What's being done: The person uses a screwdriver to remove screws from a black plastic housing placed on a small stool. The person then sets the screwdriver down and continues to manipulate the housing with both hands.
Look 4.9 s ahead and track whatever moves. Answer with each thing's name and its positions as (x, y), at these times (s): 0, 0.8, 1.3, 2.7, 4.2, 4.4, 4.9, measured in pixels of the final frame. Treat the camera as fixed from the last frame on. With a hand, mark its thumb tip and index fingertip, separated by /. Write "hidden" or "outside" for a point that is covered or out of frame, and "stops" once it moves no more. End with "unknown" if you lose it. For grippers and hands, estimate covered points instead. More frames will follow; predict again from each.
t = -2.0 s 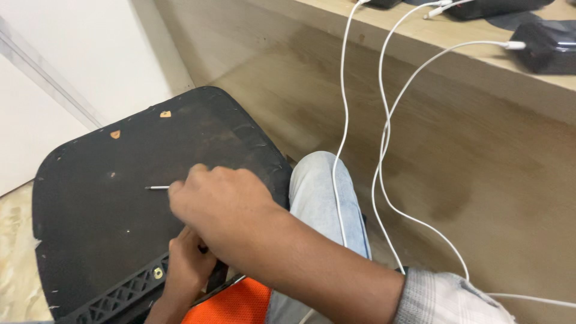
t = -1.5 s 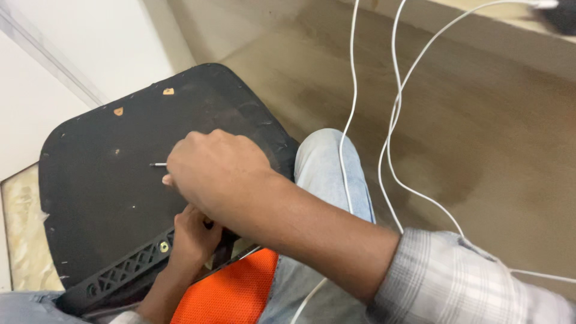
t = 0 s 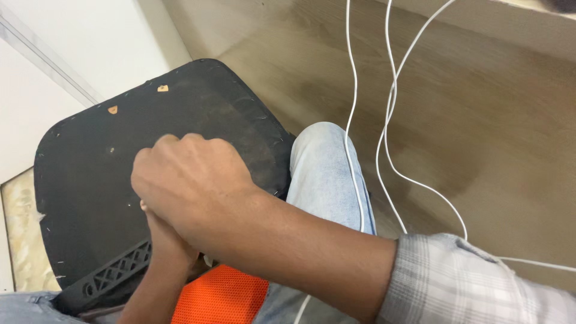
left hand: (203, 181)/(193, 171) (199, 170)/(175, 154) (209, 182)/(200, 173) (201, 184)/(195, 180) (207, 185)/(204, 180) (205, 176)/(199, 174) (214, 184)/(210, 179)
right hand: (171, 200)/(175, 185) (175, 188)/(169, 163) (185, 200)/(169, 184) (172, 203)/(177, 183) (180, 203)/(169, 180) (166, 195)/(189, 173) (173, 202)/(196, 171)

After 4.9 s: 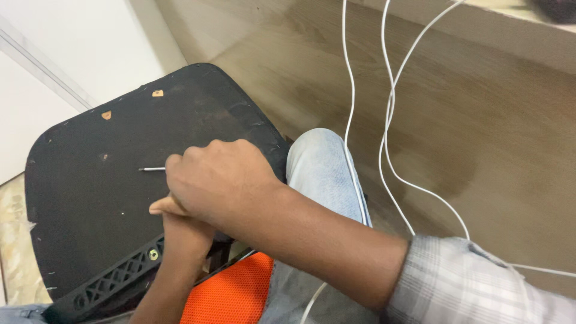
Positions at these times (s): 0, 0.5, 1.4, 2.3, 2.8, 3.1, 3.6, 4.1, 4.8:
left hand: (211, 192)/(207, 187) (217, 212)/(212, 210) (215, 215)/(212, 215) (212, 207)/(206, 200) (211, 211)/(202, 193) (204, 194)/(195, 189) (206, 185)/(196, 180) (216, 214)/(212, 207) (212, 217)/(206, 217)
right hand: (169, 214)/(193, 181) (162, 205)/(204, 195) (199, 206)/(183, 182) (185, 201)/(166, 182) (174, 198)/(171, 188) (161, 211)/(187, 197) (161, 198)/(180, 188) (186, 206)/(184, 200) (176, 207)/(174, 180)

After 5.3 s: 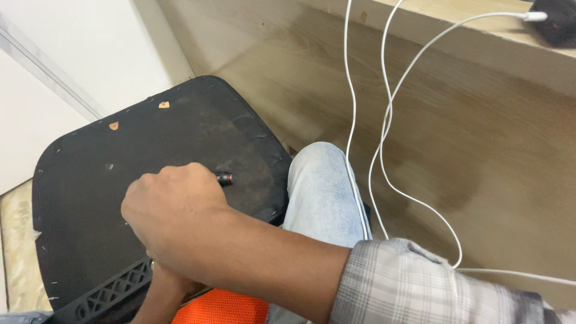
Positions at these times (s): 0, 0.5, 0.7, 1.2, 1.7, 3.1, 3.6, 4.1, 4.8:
black-handled screwdriver: hidden (171, 224) (172, 221) (126, 198) hidden (191, 184) (187, 189) (188, 177) (180, 180)
left hand: (212, 233)/(199, 211) (201, 214)/(198, 198) (205, 213)/(203, 207) (209, 232)/(202, 216) (214, 226)/(209, 213) (215, 231)/(210, 228) (208, 236)/(207, 225) (204, 236)/(206, 227) (210, 233)/(208, 228)
right hand: (163, 242)/(164, 220) (33, 231)/(89, 237) (47, 215)/(103, 237) (80, 192)/(123, 222) (109, 215)/(154, 196) (194, 193)/(181, 172) (194, 197)/(182, 174) (195, 214)/(183, 192) (201, 216)/(161, 187)

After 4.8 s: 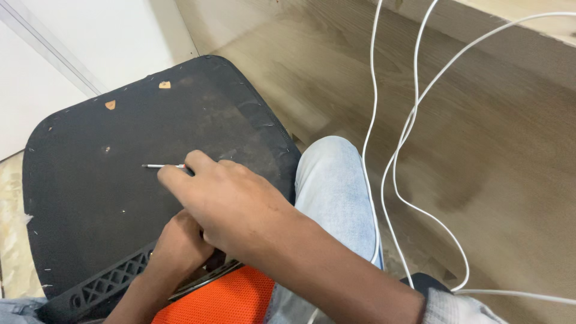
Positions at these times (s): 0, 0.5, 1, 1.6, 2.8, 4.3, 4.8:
black-handled screwdriver: (190, 172) (192, 172) (204, 164) (190, 176) hidden hidden hidden
left hand: (217, 228)/(214, 222) (222, 224)/(215, 221) (217, 226)/(214, 222) (215, 228)/(211, 228) (227, 230)/(221, 204) (224, 227)/(218, 223) (225, 200)/(216, 194)
right hand: (214, 217)/(173, 182) (206, 214)/(174, 177) (209, 211)/(177, 179) (200, 222)/(180, 194) (204, 248)/(180, 215) (186, 213)/(207, 195) (161, 224)/(198, 200)

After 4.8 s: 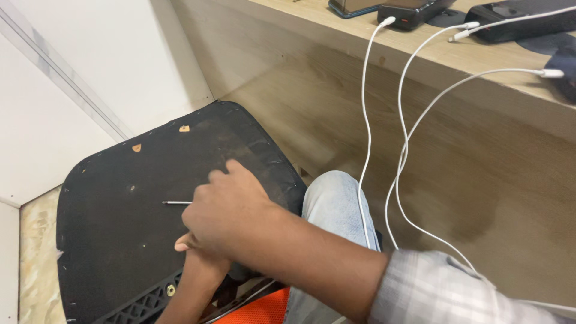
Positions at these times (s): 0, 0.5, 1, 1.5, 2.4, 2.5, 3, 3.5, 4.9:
black-handled screwdriver: hidden (196, 197) (184, 206) (172, 207) (179, 179) (175, 194) (189, 212) (205, 207) hidden
left hand: (233, 228)/(224, 222) (227, 223)/(226, 207) (205, 214)/(219, 208) (228, 217)/(223, 204) (233, 245)/(233, 234) (224, 250)/(227, 238) (223, 248)/(224, 239) (225, 254)/(224, 250) (221, 243)/(223, 243)
right hand: (175, 248)/(207, 227) (154, 181)/(189, 228) (138, 189)/(170, 234) (136, 191)/(166, 236) (149, 160)/(161, 206) (144, 172)/(160, 207) (192, 251)/(181, 230) (223, 248)/(200, 218) (191, 247)/(208, 236)

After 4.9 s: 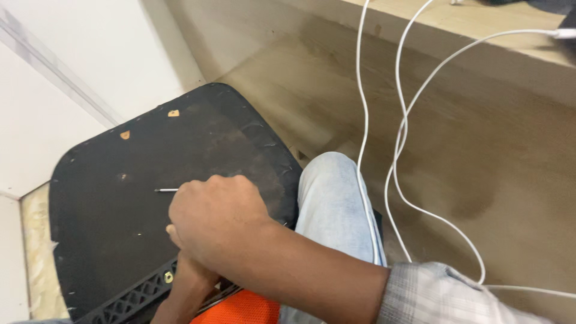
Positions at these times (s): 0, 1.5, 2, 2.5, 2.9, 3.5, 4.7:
left hand: (220, 232)/(223, 232) (231, 249)/(216, 222) (228, 244)/(216, 235) (242, 253)/(227, 225) (238, 251)/(222, 222) (225, 245)/(217, 233) (229, 245)/(216, 224)
right hand: (184, 239)/(202, 227) (196, 248)/(180, 222) (198, 255)/(176, 217) (198, 246)/(182, 221) (213, 256)/(191, 234) (194, 243)/(182, 223) (208, 259)/(190, 235)

